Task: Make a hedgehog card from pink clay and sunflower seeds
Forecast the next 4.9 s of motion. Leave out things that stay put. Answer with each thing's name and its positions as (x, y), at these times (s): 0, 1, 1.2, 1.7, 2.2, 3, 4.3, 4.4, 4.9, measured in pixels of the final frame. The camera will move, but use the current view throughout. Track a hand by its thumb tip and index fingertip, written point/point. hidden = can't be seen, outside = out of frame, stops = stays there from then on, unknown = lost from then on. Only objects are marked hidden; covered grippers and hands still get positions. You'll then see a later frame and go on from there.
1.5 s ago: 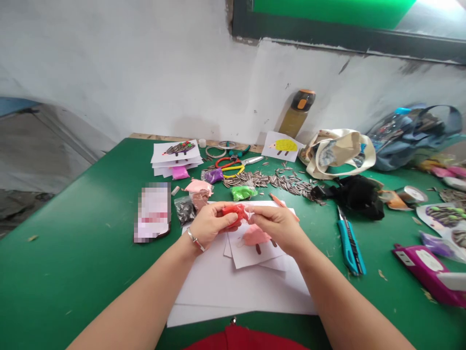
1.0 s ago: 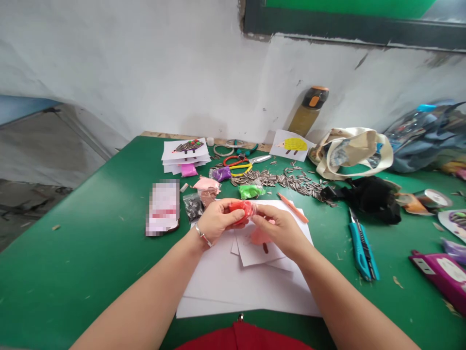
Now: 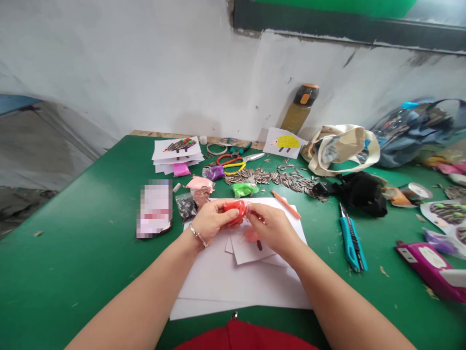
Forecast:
bag of red clay: (234, 211) (236, 212) (236, 212) (234, 213) (228, 205) (232, 202) (217, 187) stops
left hand: (246, 212)/(245, 206) (246, 211)/(245, 209) (247, 211)/(246, 209) (246, 211)/(244, 209) (238, 202)/(235, 201) (238, 205)/(235, 192) (225, 200)/(223, 186) (235, 204)/(235, 198) (251, 216)/(253, 217)
right hand: (251, 214)/(242, 217) (255, 216)/(255, 221) (255, 215)/(253, 220) (248, 216)/(252, 224) (259, 207)/(252, 208) (253, 206)/(248, 203) (265, 195)/(261, 189) (263, 198)/(260, 185) (246, 222)/(234, 195)

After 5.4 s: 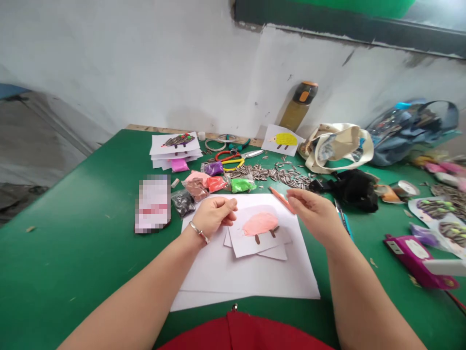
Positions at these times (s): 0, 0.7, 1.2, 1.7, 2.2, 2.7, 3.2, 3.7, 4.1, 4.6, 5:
white card with pink clay hedgehog: (258, 227) (255, 229) (250, 222) stops
small piece of red clay: (234, 209) (234, 211) (235, 211) (236, 208) (237, 206) (236, 207) (233, 207) (233, 208) (234, 211) (231, 218) (231, 219)
left hand: (242, 201)/(237, 211) (240, 209)/(237, 207) (240, 210)/(237, 209) (240, 203)/(234, 214) (240, 204)/(239, 207) (241, 204)/(234, 211) (236, 202)/(233, 210) (235, 205)/(235, 207) (238, 212)/(236, 216) (232, 218)/(232, 220) (231, 220)/(232, 222)
right hand: (289, 199)/(285, 196) (277, 219)/(268, 212) (276, 211)/(272, 214) (273, 208)/(269, 211) (273, 208)/(268, 211) (273, 209)/(269, 213) (273, 209)/(269, 214) stops

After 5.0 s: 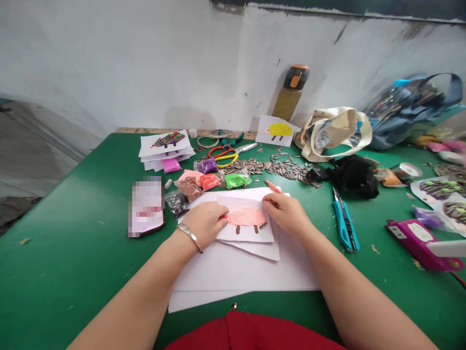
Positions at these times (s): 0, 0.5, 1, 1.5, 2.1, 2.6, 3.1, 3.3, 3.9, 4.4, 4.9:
left hand: (226, 218)/(227, 219) (221, 220)/(224, 216) (222, 233)/(226, 225) (225, 234)/(225, 224) (226, 235)/(227, 224) (223, 232)/(226, 225) stops
right hand: (269, 204)/(264, 211) (269, 203)/(264, 210) (269, 203)/(264, 209) (268, 203)/(264, 209) (254, 215)/(246, 213) (230, 233)/(227, 223) (227, 238)/(224, 227) (224, 238)/(224, 227) (225, 242)/(225, 230) (237, 239)/(239, 235) (238, 238)/(239, 235)

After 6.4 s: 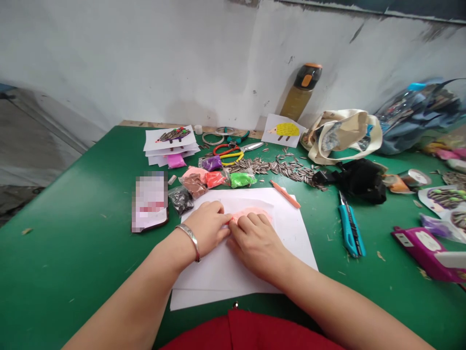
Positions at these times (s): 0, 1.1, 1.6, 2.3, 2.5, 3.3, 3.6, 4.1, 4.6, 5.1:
left hand: (230, 228)/(232, 225) (230, 228)/(229, 228) (229, 230)/(230, 228) (222, 225)/(229, 226) (222, 225)/(229, 227) (223, 226)/(227, 232) (222, 227)/(223, 236) (223, 227)/(230, 227) stops

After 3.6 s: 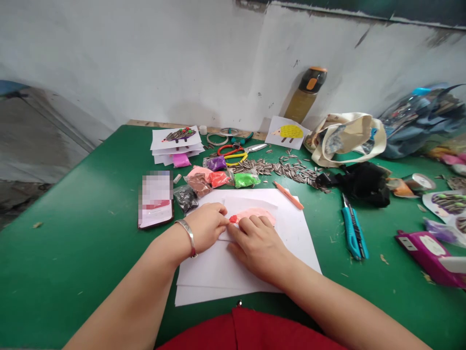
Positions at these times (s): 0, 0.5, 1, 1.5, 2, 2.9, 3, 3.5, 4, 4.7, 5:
left hand: (226, 225)/(226, 235) (227, 226)/(234, 226) (229, 226)/(232, 229) (226, 224)/(231, 228) (227, 221)/(229, 228) (226, 220)/(228, 226) (225, 220)/(228, 227) (225, 221)/(230, 227) (226, 221)/(231, 227) (236, 218)/(230, 221) (233, 219)/(226, 226)
right hand: (232, 242)/(230, 227) (236, 242)/(235, 231) (236, 242)/(238, 230) (236, 239)/(234, 223) (233, 240)/(231, 223) (231, 240)/(229, 225) (232, 240)/(230, 226) (235, 239)/(235, 227) (239, 234)/(235, 224) (247, 222)/(240, 221) (280, 202)/(272, 201)

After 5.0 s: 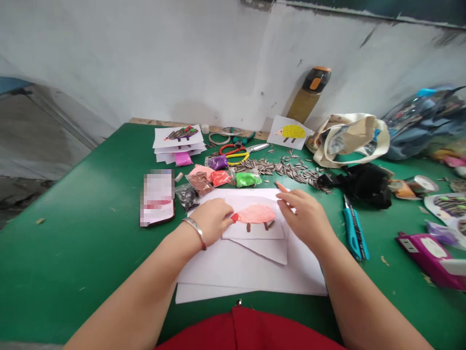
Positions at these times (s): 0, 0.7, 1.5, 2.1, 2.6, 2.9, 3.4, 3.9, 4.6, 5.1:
left hand: (234, 218)/(227, 225) (228, 210)/(231, 216) (230, 211)/(226, 221) (230, 211)/(225, 223) (237, 212)/(237, 223) (234, 209)/(235, 218) (228, 212)/(231, 215) stops
right hand: (281, 201)/(273, 201) (275, 223)/(270, 230) (260, 210)/(251, 211) (252, 216)/(250, 219) (242, 210)/(237, 214) (244, 207)/(242, 217) (239, 213)/(243, 217) (242, 214)/(242, 219) (245, 216)/(247, 222) (242, 221)/(243, 227)

